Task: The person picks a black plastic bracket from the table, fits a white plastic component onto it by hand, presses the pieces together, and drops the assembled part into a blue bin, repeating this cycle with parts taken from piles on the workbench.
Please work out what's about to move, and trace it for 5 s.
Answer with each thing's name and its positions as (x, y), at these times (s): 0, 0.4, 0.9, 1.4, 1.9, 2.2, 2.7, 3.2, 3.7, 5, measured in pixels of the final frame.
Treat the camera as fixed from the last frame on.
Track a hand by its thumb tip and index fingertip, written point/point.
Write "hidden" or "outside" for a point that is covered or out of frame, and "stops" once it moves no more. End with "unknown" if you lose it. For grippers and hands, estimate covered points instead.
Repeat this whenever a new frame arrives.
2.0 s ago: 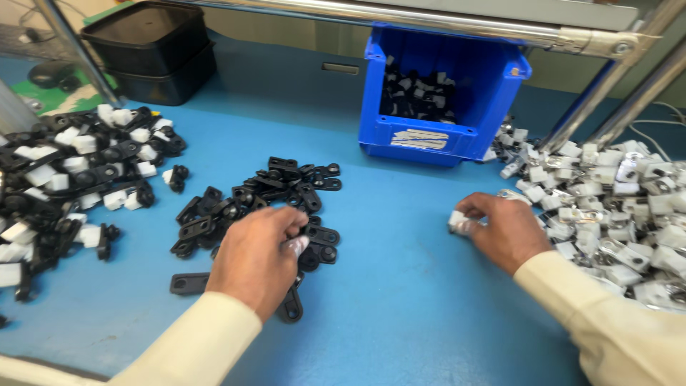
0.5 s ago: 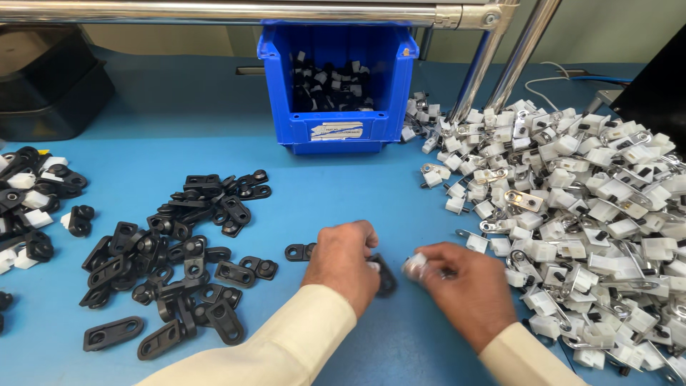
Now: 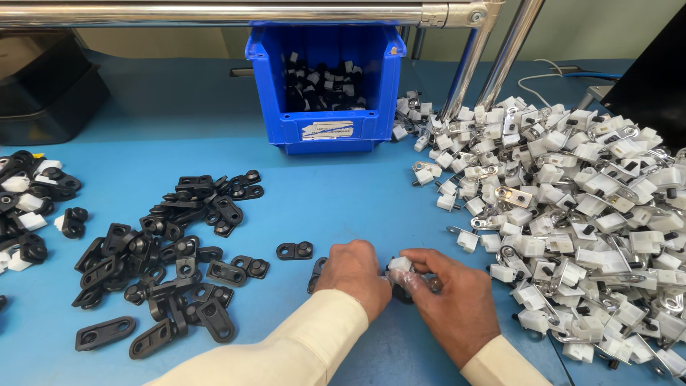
left hand: (378, 284)/(370, 275) (374, 283)/(378, 291) (381, 266)/(383, 278) (402, 270)/(378, 282) (395, 275)/(379, 283) (389, 279)/(377, 282) (371, 269)/(378, 283) (399, 277)/(376, 289) (386, 278)/(389, 295) (394, 285)/(379, 274)
right hand: (399, 277)/(405, 250) (407, 289)/(404, 264) (410, 282)/(398, 260) (406, 272)/(398, 257) (411, 273)/(407, 263) (410, 275)/(409, 255) (417, 281)/(400, 260) (402, 269)/(391, 244) (396, 261)/(391, 251) (400, 265)/(397, 248)

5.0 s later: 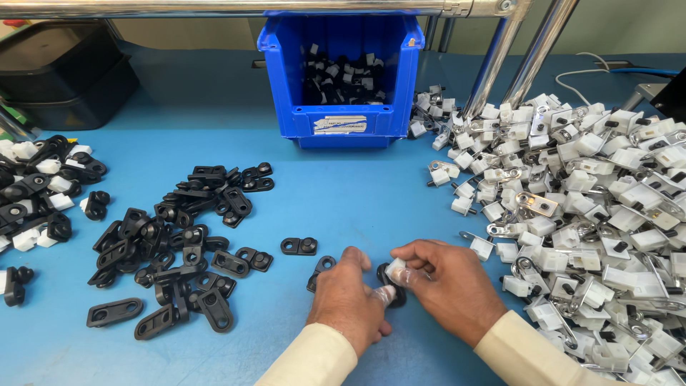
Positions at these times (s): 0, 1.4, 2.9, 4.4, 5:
white plastic component with metal tab: (396, 270) (393, 268) (395, 270) (381, 289) (363, 280)
black plastic bracket: (391, 286) (389, 282) (388, 277) (368, 289) (354, 276)
left hand: (386, 294)/(373, 279) (370, 282)/(362, 246) (394, 289)/(380, 263) (373, 308)/(368, 270) (366, 294)/(354, 263)
right hand: (395, 272)/(394, 253) (402, 279)/(387, 248) (404, 280)/(390, 250) (379, 288)/(382, 274) (387, 301)/(386, 278)

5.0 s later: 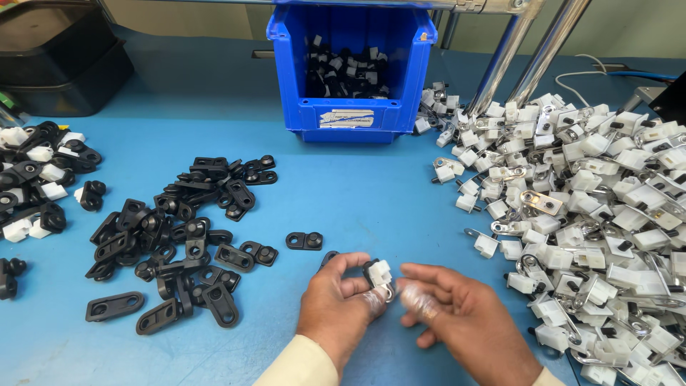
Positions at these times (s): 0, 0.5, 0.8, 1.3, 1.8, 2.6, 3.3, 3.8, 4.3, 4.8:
white plastic component with metal tab: (381, 276) (388, 279) (387, 281) (387, 273) (385, 262) (392, 264) (412, 282) (412, 262) (422, 277) (415, 309)
black plastic bracket: (371, 272) (388, 269) (387, 272) (383, 266) (381, 258) (390, 264) (405, 279) (416, 278) (423, 278) (410, 304)
left hand: (385, 290)/(370, 259) (391, 296)/(390, 264) (392, 296)/(389, 267) (392, 287)/(383, 261) (395, 270)/(386, 251) (400, 273)/(387, 257) (422, 287)/(403, 280) (407, 269)/(415, 274) (420, 280)/(415, 288) (427, 317)/(409, 310)
right hand: (406, 297)/(402, 274) (401, 279)/(399, 285) (405, 279)/(403, 283) (407, 284)/(402, 282) (411, 266)/(405, 281) (416, 260)/(405, 266) (428, 268)/(422, 281) (430, 265)/(421, 271) (441, 260)/(424, 280) (425, 286)/(420, 295)

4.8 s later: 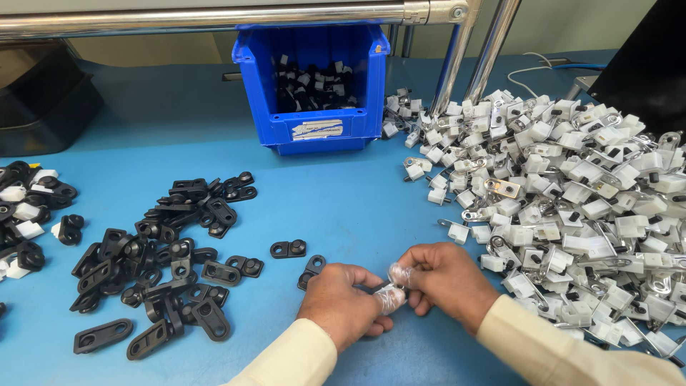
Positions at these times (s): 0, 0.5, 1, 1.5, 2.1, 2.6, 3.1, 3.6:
white plastic component with metal tab: (390, 292) (389, 292) (393, 289) (393, 279) (391, 264) (383, 260) (389, 259) (346, 291)
black plastic bracket: (386, 288) (380, 290) (384, 288) (389, 272) (394, 270) (388, 261) (382, 264) (349, 300)
left hand: (399, 295)/(385, 294) (405, 299)/(385, 293) (410, 298)/(388, 290) (401, 276)/(388, 279) (391, 261)/(385, 275) (383, 256)/(382, 270) (401, 275)/(378, 251) (328, 295)/(325, 290)
right hand: (398, 271)/(395, 280) (398, 276)/(395, 281) (409, 271)/(403, 278) (414, 262)/(405, 268) (399, 259)/(394, 265) (408, 292)/(395, 253) (407, 264)/(399, 251) (358, 276)/(352, 272)

